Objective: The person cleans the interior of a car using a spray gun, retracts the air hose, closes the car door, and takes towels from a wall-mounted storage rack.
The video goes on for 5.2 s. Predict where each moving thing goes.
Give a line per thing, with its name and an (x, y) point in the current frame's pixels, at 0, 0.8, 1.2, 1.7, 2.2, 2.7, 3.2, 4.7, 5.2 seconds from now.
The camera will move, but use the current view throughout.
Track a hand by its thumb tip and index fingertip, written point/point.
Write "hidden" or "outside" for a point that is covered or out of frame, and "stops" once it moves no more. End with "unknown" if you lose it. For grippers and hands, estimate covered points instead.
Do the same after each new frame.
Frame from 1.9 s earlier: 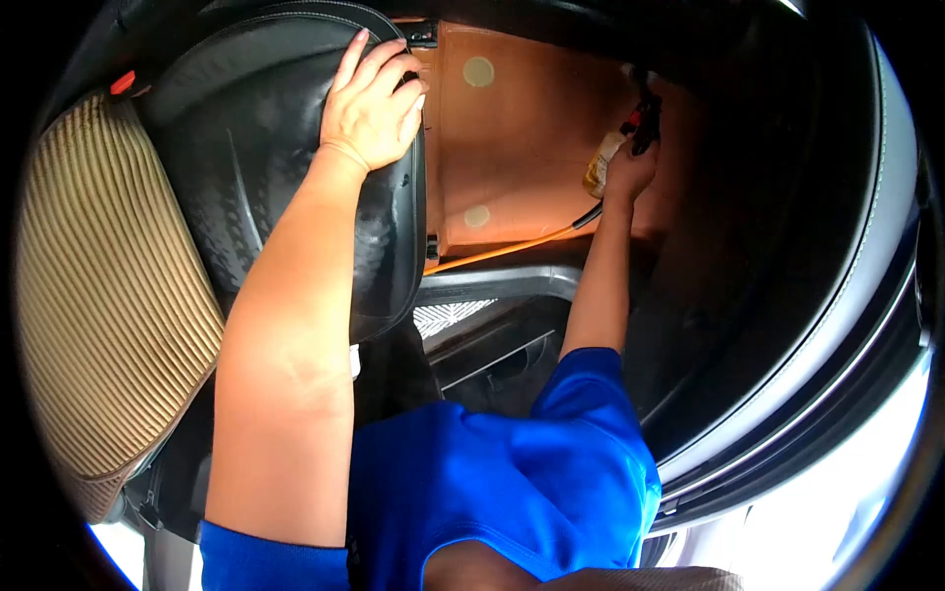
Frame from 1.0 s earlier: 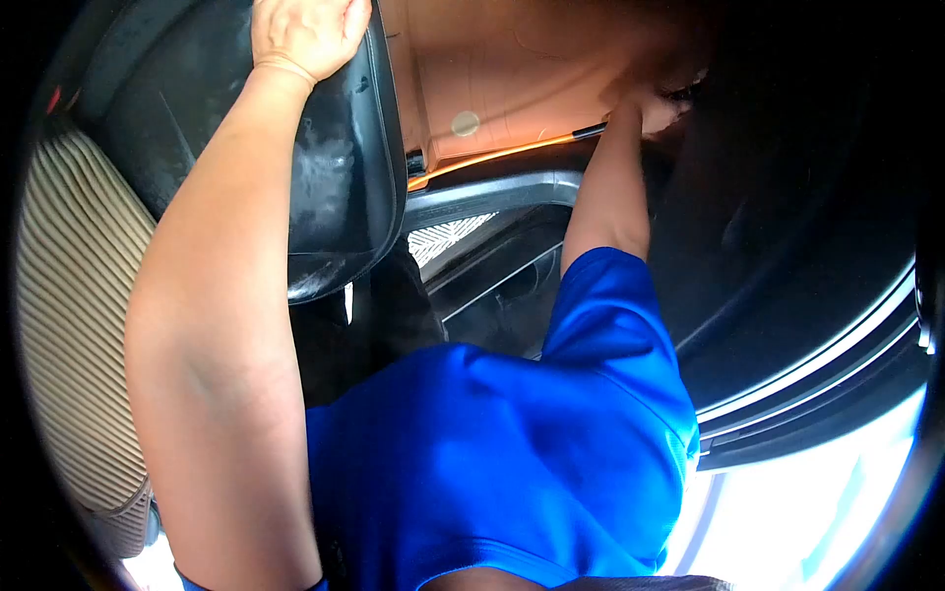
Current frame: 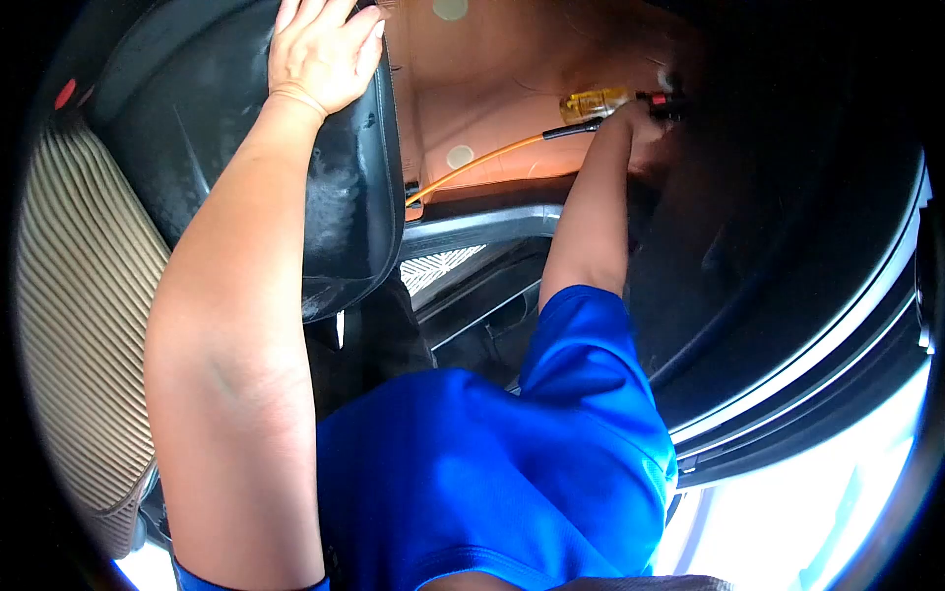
spray gun with green nozzle and yellow bottle: (650, 105) (609, 50) (535, 56) (581, 71) (633, 102) (569, 108) (538, 129) (597, 200) (527, 225)
orange air hose: (472, 163) (471, 184) (465, 247) (475, 231) (475, 206) (456, 270) (461, 293) (442, 278) (440, 346)
right hand: (652, 99)/(659, 108) (604, 65)/(613, 61) (558, 78)/(561, 66) (580, 83)/(586, 77) (611, 96)/(625, 92) (578, 125)/(585, 120) (555, 146)/(561, 142) (600, 199)/(612, 197) (549, 229)/(558, 216)

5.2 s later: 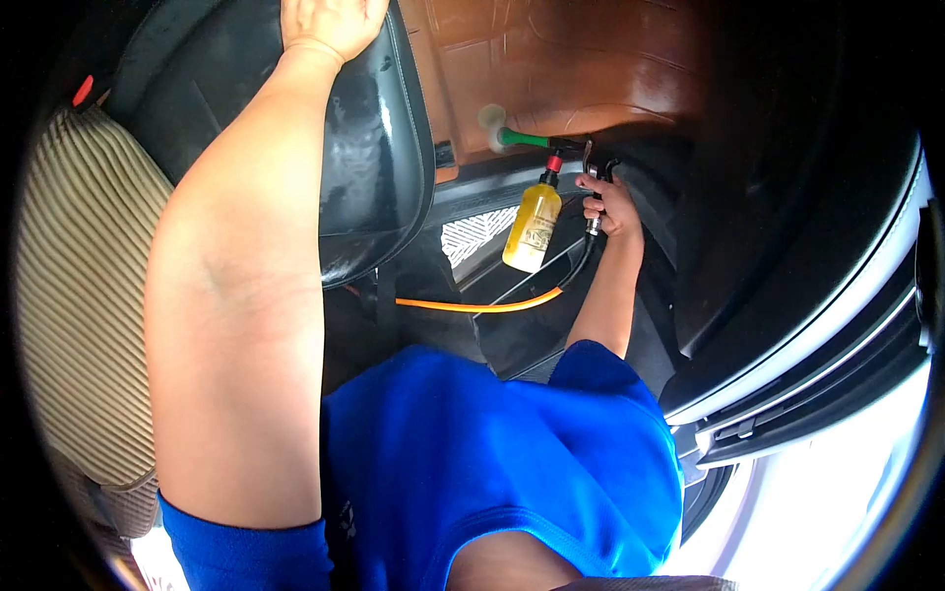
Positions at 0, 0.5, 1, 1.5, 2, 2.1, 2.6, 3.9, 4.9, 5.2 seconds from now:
spray gun with green nozzle and yellow bottle: (564, 177) (543, 143) (533, 107) (518, 184) (513, 163) (517, 136) (472, 26) (512, 131) (531, 162) (516, 119)
orange air hose: (480, 307) (459, 287) (439, 262) (442, 309) (439, 305) (444, 282) (465, 206) (495, 273) (488, 299) (476, 268)
right hand: (586, 179)/(595, 167) (554, 154)/(563, 152) (529, 121)/(536, 113) (524, 192)/(532, 187) (523, 179)/(527, 174) (523, 162)/(523, 153) (477, 39)/(479, 23) (527, 142)/(532, 135) (543, 178)/(547, 175) (521, 132)/(528, 123)

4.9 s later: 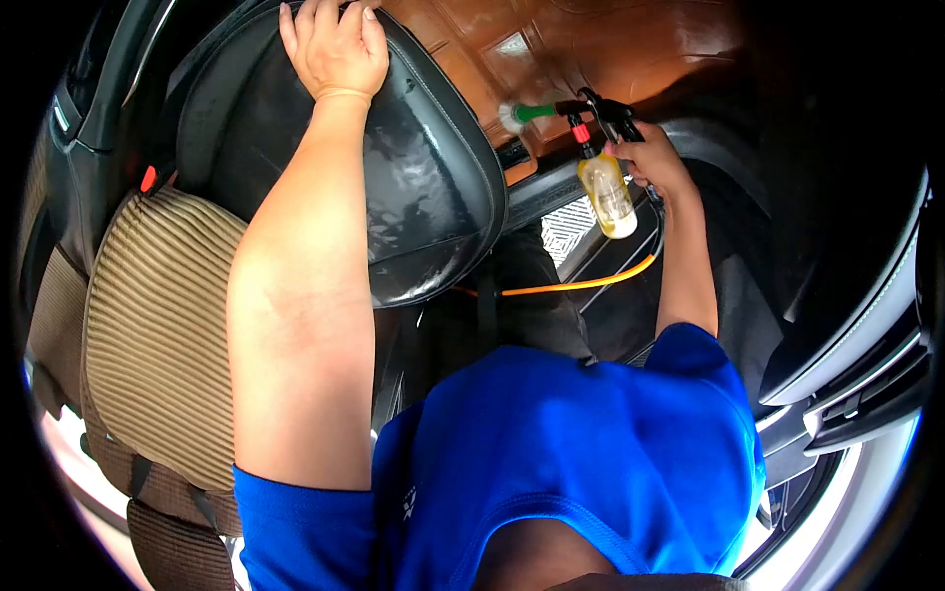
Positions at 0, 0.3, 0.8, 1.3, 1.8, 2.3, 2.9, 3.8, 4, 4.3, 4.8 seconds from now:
spray gun with green nozzle and yellow bottle: (591, 136) (562, 96) (596, 177) (584, 226) (574, 261) (515, 275) (521, 311) (488, 409) (442, 398) (396, 376) (479, 441)
orange air hose: (579, 285) (562, 255) (558, 300) (538, 340) (523, 345) (513, 345) (500, 353) (487, 437) (493, 437) (487, 424) (507, 375)
left hand: (374, 7)/outside (374, 7)/(375, 1) (370, 9)/(371, 6) (302, 77)/(304, 37) (448, 346)/(456, 333) (449, 340)/(458, 331) (447, 338)/(452, 327) (467, 360)/(475, 350) (488, 373)/(492, 355) (472, 378)/(478, 357) (490, 458)/(468, 421)
right hand: (607, 150)/(611, 145) (571, 108)/(576, 98) (606, 186)/(611, 180) (590, 239)/(588, 226) (576, 266)/(579, 250) (523, 277)/(522, 264) (532, 321)/(529, 305) (503, 420)/(498, 413) (464, 412)/(449, 396) (413, 390)/(407, 366) (479, 441)/(483, 432)

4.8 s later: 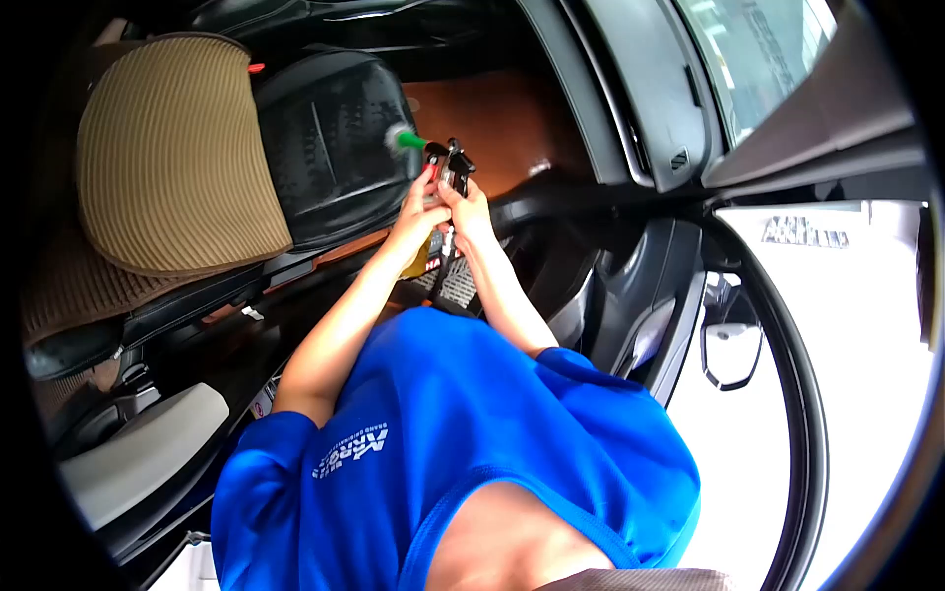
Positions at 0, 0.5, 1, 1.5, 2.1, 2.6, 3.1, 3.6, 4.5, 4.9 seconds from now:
spray gun with green nozzle and yellow bottle: (443, 174) (525, 216) (529, 179) (496, 90) (506, 137) (509, 140) (480, 60) (477, 43) (499, 79) (510, 154)
orange air hose: (426, 287) (433, 277) (417, 280) (418, 215) (394, 213) (389, 198) (389, 163) (397, 169) (407, 199) (383, 212)
left hand: (446, 207)/(434, 172) (407, 299)/(400, 292) (365, 307)/(363, 301) (372, 259)/(361, 259) (335, 222)/(338, 234) (345, 214)/(342, 225) (347, 212)/(340, 212) (350, 220)/(345, 220) (349, 230)/(349, 234) (328, 208)/(330, 217)
right hand: (442, 180)/(444, 176) (535, 205)/(538, 202) (524, 175)/(537, 169) (488, 94)/(502, 83) (490, 151)/(515, 141) (498, 142)/(516, 135) (472, 65)/(487, 51) (471, 54)/(482, 33) (489, 98)/(512, 71) (498, 171)/(521, 148)

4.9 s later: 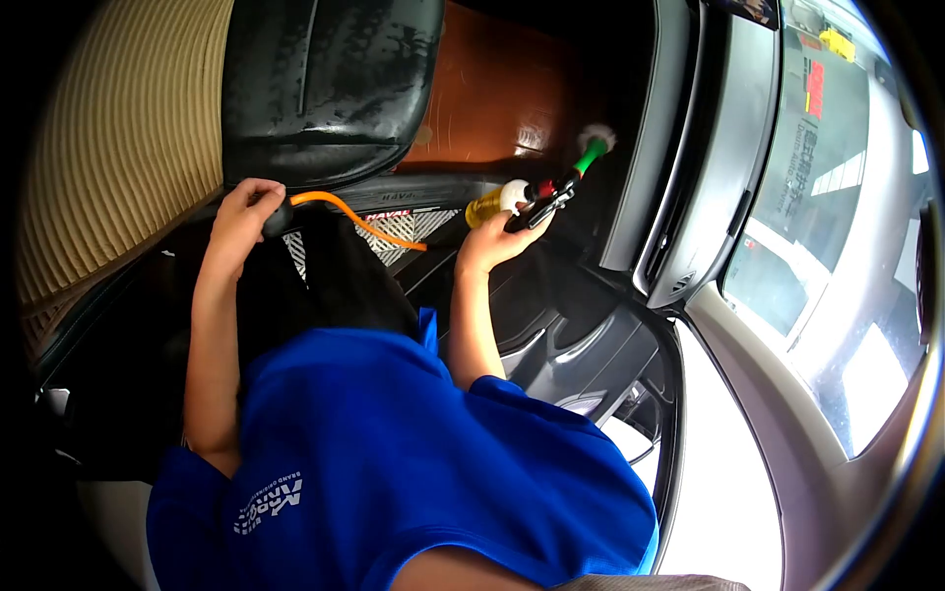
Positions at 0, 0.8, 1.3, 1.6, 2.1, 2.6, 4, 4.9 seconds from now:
spray gun with green nozzle and yellow bottle: (536, 199) (537, 160) (532, 208) (546, 208) (527, 213) (538, 149) (514, 223) (511, 260)
orange air hose: (351, 214) (335, 176) (335, 174) (344, 176) (340, 192) (355, 181) (350, 264) (357, 270)
left hand: (280, 189)/(279, 192) (260, 189)/(255, 183) (266, 190)/(258, 182) (274, 199)/(265, 189) (277, 198)/(271, 190) (293, 204)/(284, 191) (294, 272)/(282, 249) (292, 285)/(279, 260)
right hand: (511, 209)/(552, 201) (527, 157)/(547, 156) (527, 206)/(548, 200) (538, 217)/(542, 217) (516, 218)/(527, 217) (529, 143)/(540, 140) (514, 217)/(523, 219) (514, 257)/(523, 257)

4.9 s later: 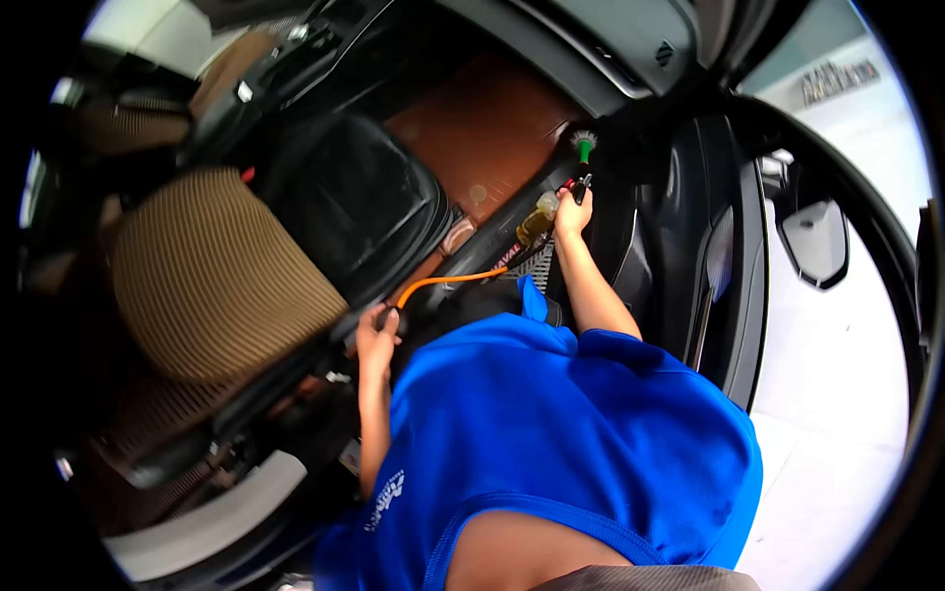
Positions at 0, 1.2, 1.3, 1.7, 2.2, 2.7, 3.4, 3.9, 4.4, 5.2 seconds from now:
spray gun with green nozzle and yellow bottle: (565, 194) (612, 188) (616, 189) (572, 208) (573, 179) (634, 145) (665, 187) (686, 108) (680, 101) (673, 113)
orange air hose: (440, 279) (432, 255) (436, 252) (430, 271) (447, 253) (452, 231) (445, 248) (454, 228) (421, 208) (406, 191)
left hand: (395, 311)/(386, 307) (355, 302)/(366, 308) (356, 301)/(367, 308) (357, 292)/(370, 303) (360, 295)/(371, 303) (378, 290)/(384, 293) (364, 281)/(373, 290) (360, 268)/(374, 275) (332, 268)/(353, 273) (319, 274)/(340, 277)
right hand: (563, 189)/(571, 182) (607, 208)/(619, 192) (606, 215)/(619, 198) (570, 215)/(575, 204) (572, 176)/(575, 176) (618, 159)/(627, 155) (646, 210)/(662, 184) (687, 92)/(681, 100) (678, 91)/(674, 97) (659, 106)/(657, 116)

